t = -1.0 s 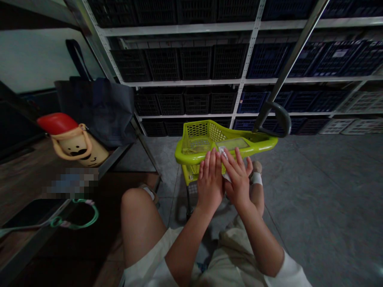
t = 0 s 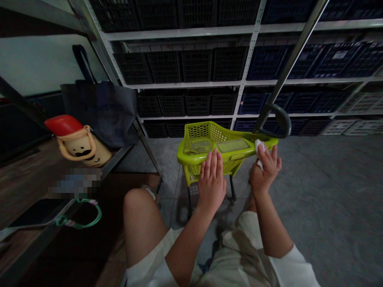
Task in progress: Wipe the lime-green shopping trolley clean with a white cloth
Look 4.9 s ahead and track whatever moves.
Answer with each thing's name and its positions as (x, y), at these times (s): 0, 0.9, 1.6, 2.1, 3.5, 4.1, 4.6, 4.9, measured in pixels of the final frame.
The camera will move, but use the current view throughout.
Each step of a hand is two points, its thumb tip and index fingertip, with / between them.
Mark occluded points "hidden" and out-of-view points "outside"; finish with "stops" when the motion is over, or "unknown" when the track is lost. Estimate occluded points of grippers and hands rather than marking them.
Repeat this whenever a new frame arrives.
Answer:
white cloth: (259, 147) (241, 150) (232, 151) (260, 147) (260, 147) (246, 149) (224, 154) (261, 147)
right hand: (259, 164)/(258, 145) (243, 171)/(239, 149) (237, 173)/(230, 150) (261, 164)/(261, 144) (260, 166)/(260, 144) (251, 167)/(245, 147) (231, 176)/(219, 156) (262, 164)/(260, 144)

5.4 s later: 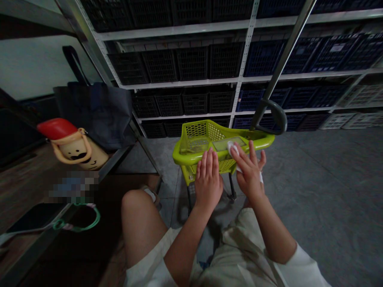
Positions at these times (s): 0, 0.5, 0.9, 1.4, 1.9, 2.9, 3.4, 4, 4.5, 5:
white cloth: (232, 149) (219, 151) (250, 144) (255, 143) (255, 144) (222, 153) stops
right hand: (240, 167)/(230, 149) (227, 174)/(215, 153) (248, 165)/(247, 142) (255, 161)/(254, 141) (256, 162)/(253, 142) (233, 171)/(220, 155) (227, 171)/(215, 155) (230, 171)/(217, 154) (227, 172)/(214, 153) (230, 172)/(220, 152)

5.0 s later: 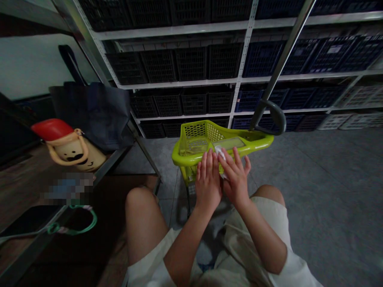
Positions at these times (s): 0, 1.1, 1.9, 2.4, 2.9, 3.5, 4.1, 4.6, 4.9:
white cloth: (220, 152) (218, 151) (233, 148) (221, 151) (218, 153) (226, 151) (234, 148) (218, 151) (255, 143)
right hand: (229, 174)/(219, 153) (227, 173)/(218, 152) (241, 167)/(230, 149) (230, 170)/(218, 153) (227, 174)/(215, 156) (235, 169)/(225, 150) (241, 166)/(231, 147) (228, 173)/(216, 155) (255, 162)/(253, 140)

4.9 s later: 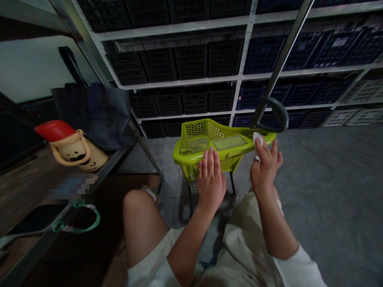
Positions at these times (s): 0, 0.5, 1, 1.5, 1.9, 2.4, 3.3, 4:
white cloth: (257, 141) (256, 141) (251, 141) (233, 146) (217, 149) (228, 146) (256, 140) (249, 140)
right hand: (257, 161)/(255, 138) (256, 161)/(254, 139) (251, 161)/(248, 140) (240, 166)/(232, 145) (225, 172)/(214, 150) (233, 169)/(226, 145) (257, 159)/(253, 138) (249, 162)/(245, 139)

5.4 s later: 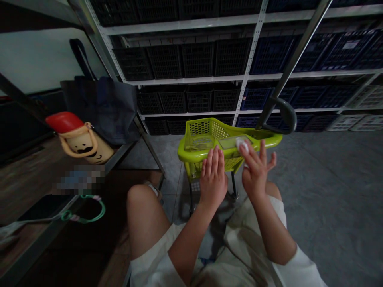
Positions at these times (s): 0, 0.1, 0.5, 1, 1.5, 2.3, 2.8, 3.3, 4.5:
lime-green shopping trolley: (218, 145) (217, 145) (218, 145) (217, 146) (213, 149) (198, 150) (201, 148) (200, 144) (198, 143)
white cloth: (242, 144) (263, 141) (233, 148) (237, 147) (260, 147) (223, 157) (230, 152) (250, 145) (245, 145)
left hand: (221, 171)/(221, 151) (222, 171)/(221, 151) (222, 171)/(221, 151) (220, 171)/(220, 151) (205, 172)/(206, 152) (215, 174)/(219, 153) (220, 169)/(226, 148) (219, 164)/(223, 144) (217, 165)/(220, 143)
right hand: (247, 166)/(239, 145) (261, 161)/(260, 139) (242, 168)/(231, 148) (245, 168)/(234, 147) (260, 168)/(258, 145) (230, 186)/(222, 162) (240, 178)/(232, 151) (247, 169)/(245, 144) (248, 170)/(243, 144)

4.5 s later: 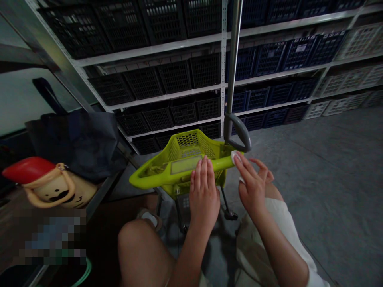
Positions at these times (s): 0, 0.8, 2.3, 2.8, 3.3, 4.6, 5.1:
white cloth: (235, 156) (213, 162) (216, 165) (216, 165) (215, 166) (218, 165) (220, 165)
right hand: (244, 181)/(232, 156) (224, 189)/(211, 167) (230, 189)/(215, 166) (229, 190)/(216, 166) (229, 190)/(213, 167) (230, 190)/(218, 165) (231, 190)/(219, 166)

